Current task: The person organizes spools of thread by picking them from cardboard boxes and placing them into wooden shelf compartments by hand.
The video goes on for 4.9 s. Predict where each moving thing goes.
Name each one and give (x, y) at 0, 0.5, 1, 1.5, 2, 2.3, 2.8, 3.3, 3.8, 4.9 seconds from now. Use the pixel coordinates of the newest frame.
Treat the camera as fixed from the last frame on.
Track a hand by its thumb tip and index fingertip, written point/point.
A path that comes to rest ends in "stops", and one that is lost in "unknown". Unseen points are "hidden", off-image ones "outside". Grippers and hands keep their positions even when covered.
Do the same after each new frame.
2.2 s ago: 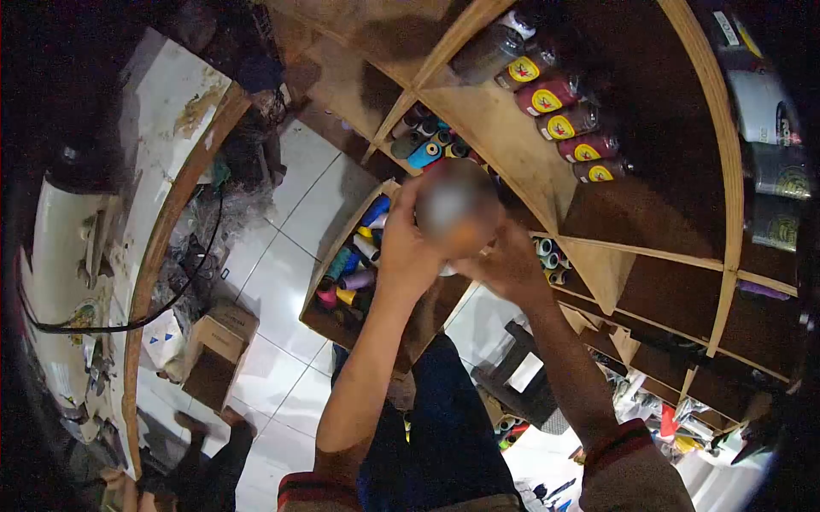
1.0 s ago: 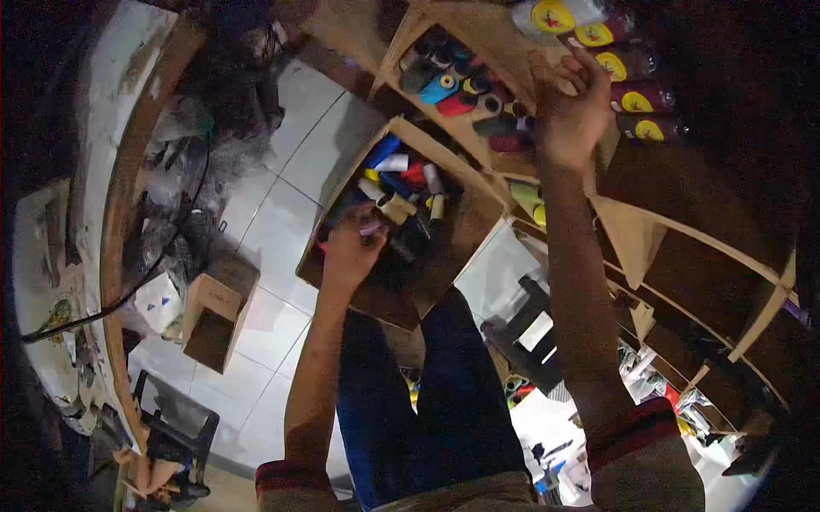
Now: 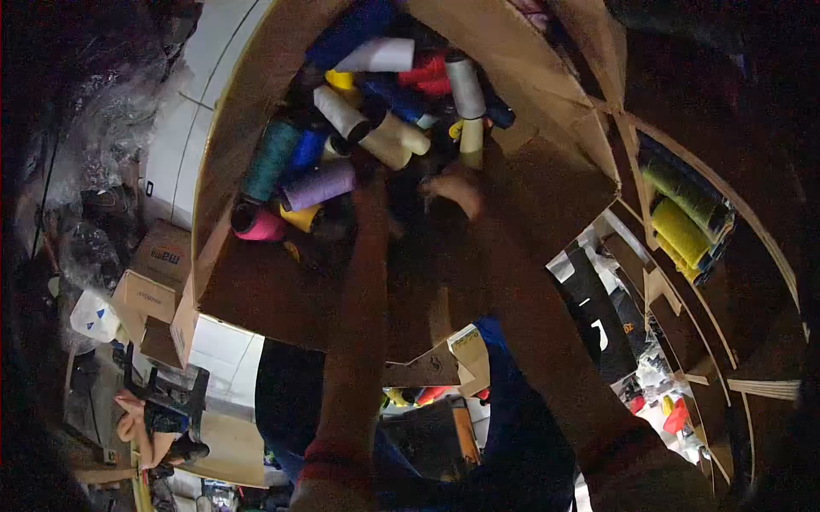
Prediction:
navy wrapped spool with blue label: hidden (409, 250) (382, 274) (352, 301) (371, 415) outside outside hidden hidden hidden
gray wrapped spool with red and white label: hidden (374, 249) (354, 300) (312, 313) (308, 457) hidden hidden hidden hidden hidden
left hand: (379, 159)/(368, 153) (404, 280)/(384, 245) (387, 347)/(370, 295) (324, 354)/(327, 296) (345, 505)/(328, 417) unknown
right hand: (422, 176)/(431, 167) (404, 279)/(419, 249) (389, 337)/(382, 310) (439, 123)/(466, 115) (605, 444)/(688, 216) unknown

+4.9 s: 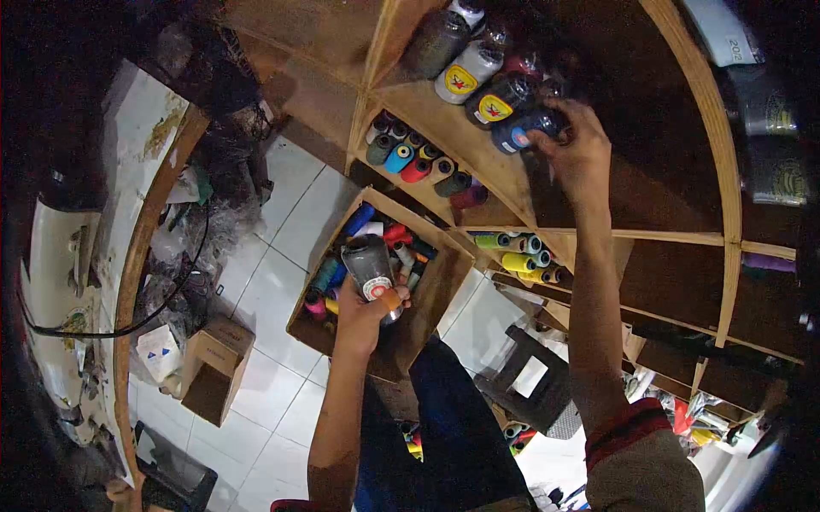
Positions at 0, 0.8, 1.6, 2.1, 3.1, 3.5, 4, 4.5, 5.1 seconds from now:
gray wrapped spool with red and white label: (373, 274) (430, 262) (555, 154) hidden hidden hidden (552, 153) stops
lavender thread spool: (348, 289) (348, 289) (348, 289) (353, 288) (377, 354) (364, 369) (360, 329) hidden hidden
yellow wrapped spool: (335, 306) (335, 306) (335, 306) (333, 306) (328, 307) (330, 312) (407, 294) (428, 328) (574, 177)
brown wrapped spool with yellow label: hidden hidden hidden hidden hidden (329, 321) (380, 307) (383, 310) (375, 324)
left hand: (402, 291)/(387, 265) (431, 283)/(429, 235) (389, 314)/(392, 312) (351, 300)/(349, 288) (379, 338)/(375, 340) (367, 360)/(363, 361) (363, 329)/(340, 308) (399, 322)/(378, 280) (389, 340)/(365, 277)
right hand: (536, 135)/(552, 103) (461, 282)/(466, 239) (560, 168)/(589, 142) (385, 297)/(389, 289) (327, 317)/(324, 304) (332, 323)/(331, 301) (392, 318)/(388, 300) (450, 346)/(440, 280) (590, 174)/(611, 169)

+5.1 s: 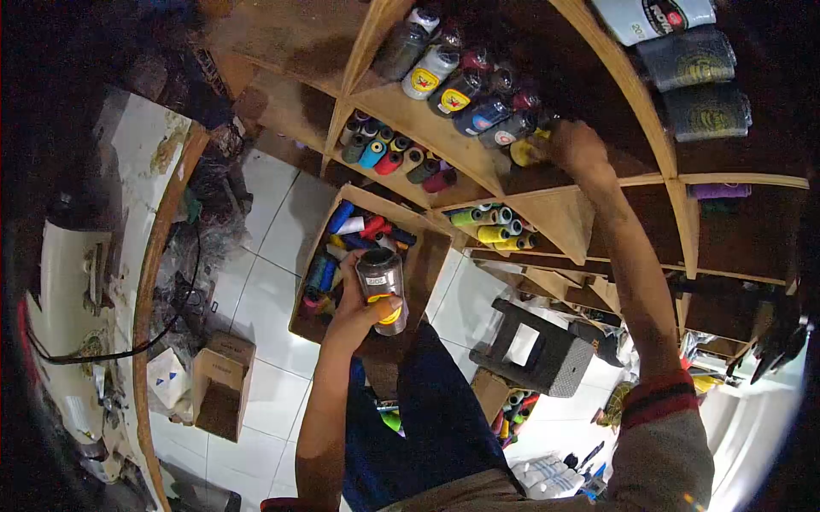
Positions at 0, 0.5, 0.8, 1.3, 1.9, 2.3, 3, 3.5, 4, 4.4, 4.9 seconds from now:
lavender thread spool: hidden hidden hidden (390, 233) (371, 262) (440, 251) (768, 246) (723, 181) (713, 172) stops
brown wrapped spool with yellow label: (382, 291) (366, 302) (374, 285) (411, 191) (383, 69) stops
left hand: (396, 301)/(365, 254) (376, 312)/(346, 266) (380, 294)/(349, 251) (372, 235)/(349, 212) (337, 259)/(337, 240) (386, 277)/(408, 235) (726, 317)/(715, 296) (705, 288)/(696, 273) (690, 302)/(674, 282) (405, 319)/(402, 311) (337, 272)/(323, 256)
right hand: (542, 144)/(560, 136) (532, 150)/(545, 138) (531, 155)/(544, 141) (427, 216)/(449, 164) (381, 74)/(390, 36) (486, 269)/(485, 197) (770, 249)/(772, 233) (727, 184)/(729, 180) (698, 187)/(701, 191) (600, 290)/(590, 284) (356, 277)/(362, 248)

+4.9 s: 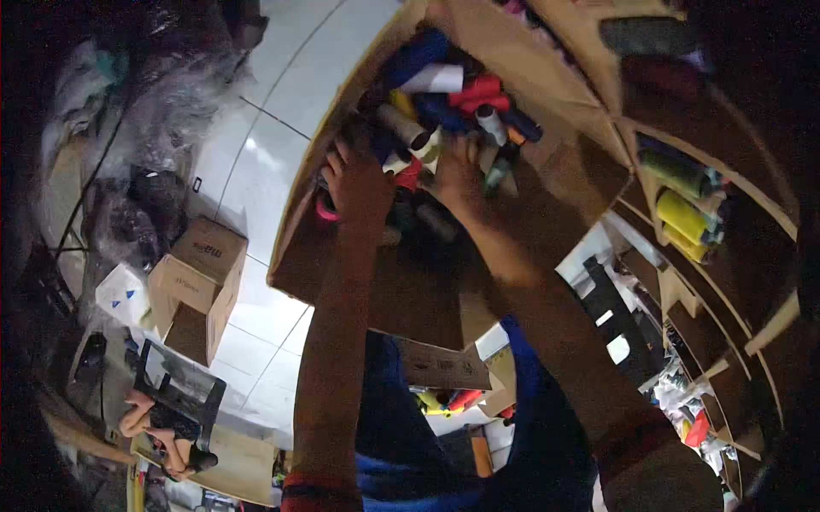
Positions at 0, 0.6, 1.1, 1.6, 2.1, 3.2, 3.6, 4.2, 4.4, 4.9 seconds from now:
cream thread spool: hidden (433, 163) (481, 309) (563, 480) outside hidden hidden hidden hidden hidden
left hand: (383, 166)/(359, 129) (379, 148)/(362, 113) (389, 157)/(381, 123) (392, 150)/(382, 127) (406, 295)/(349, 216) unknown
right hand: (420, 179)/(447, 129) (416, 185)/(461, 138) (466, 315)/(491, 245) (539, 387)/(548, 325) outside/(637, 456) unknown

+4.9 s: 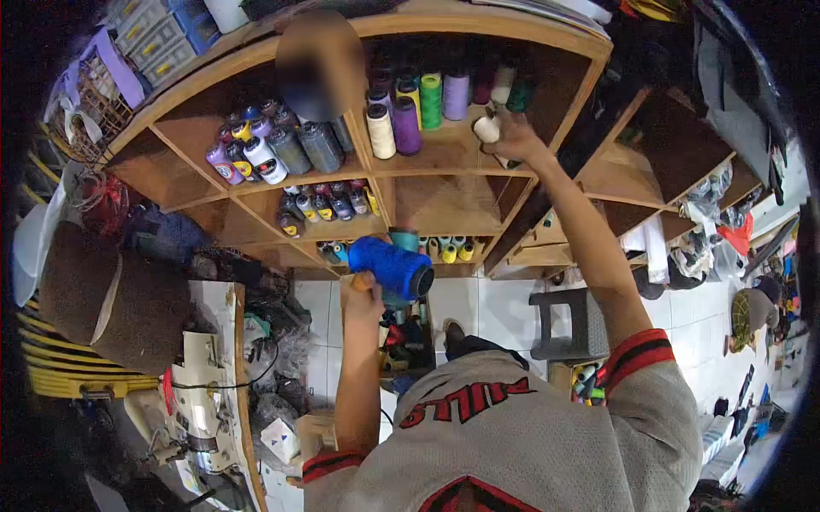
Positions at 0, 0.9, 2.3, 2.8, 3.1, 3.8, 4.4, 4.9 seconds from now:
bright blue thread spool: (389, 266) (458, 194) (482, 96) stops
teal thread spool: (404, 242) (459, 227) (460, 166) (506, 89) (506, 97) stops
cream thread spool: (547, 148) (521, 130) (521, 130) (521, 130) (521, 130) (518, 129) (584, 91) (560, 98)
left hand: (362, 278)/(372, 240) (478, 196)/(456, 168) (455, 153)/(438, 140) (481, 177)/(464, 164) (451, 194)/(434, 180) (515, 175)/(514, 145) (507, 163)/(505, 143) (520, 134)/(501, 71)
right hand: (485, 147)/(498, 103) (490, 212)/(470, 167) (492, 182)/(494, 155) (504, 79)/(511, 70) (501, 75)/(511, 67) (520, 126)/(521, 124) (587, 111)/(582, 94) (550, 125)/(530, 92)

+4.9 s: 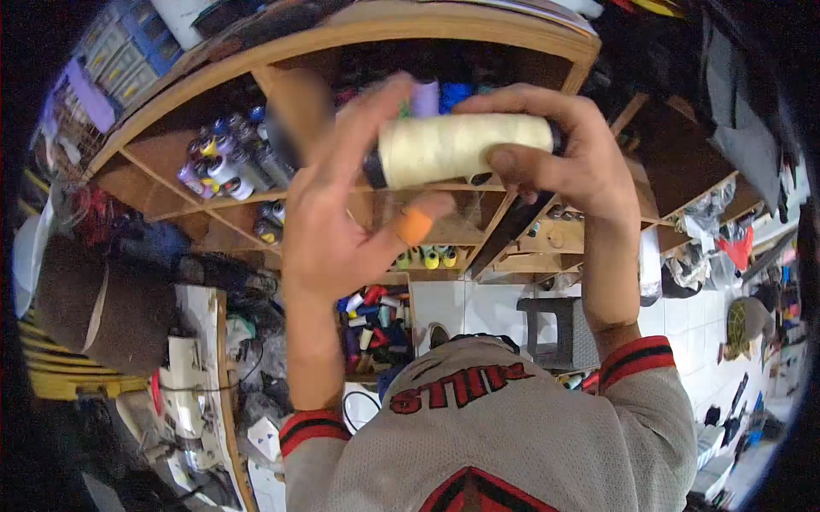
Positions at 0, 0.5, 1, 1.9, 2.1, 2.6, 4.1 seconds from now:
cream thread spool: (461, 147) (241, 169) (246, 282) (258, 277) (302, 378) (289, 338) (296, 337)
left hand: (441, 178)/(411, 97) (261, 188)/(244, 169) (244, 291)/(261, 264) (260, 259)/(277, 259) (302, 352)/(313, 340) (300, 325)/(298, 319) (293, 320)/(309, 314)
right hand: (487, 162)/(467, 115) (351, 238)/(338, 224) (360, 260)/(350, 255) (325, 297)/(323, 296) (320, 253)/(327, 261) (309, 272)/(313, 274) (328, 260)/(329, 264)

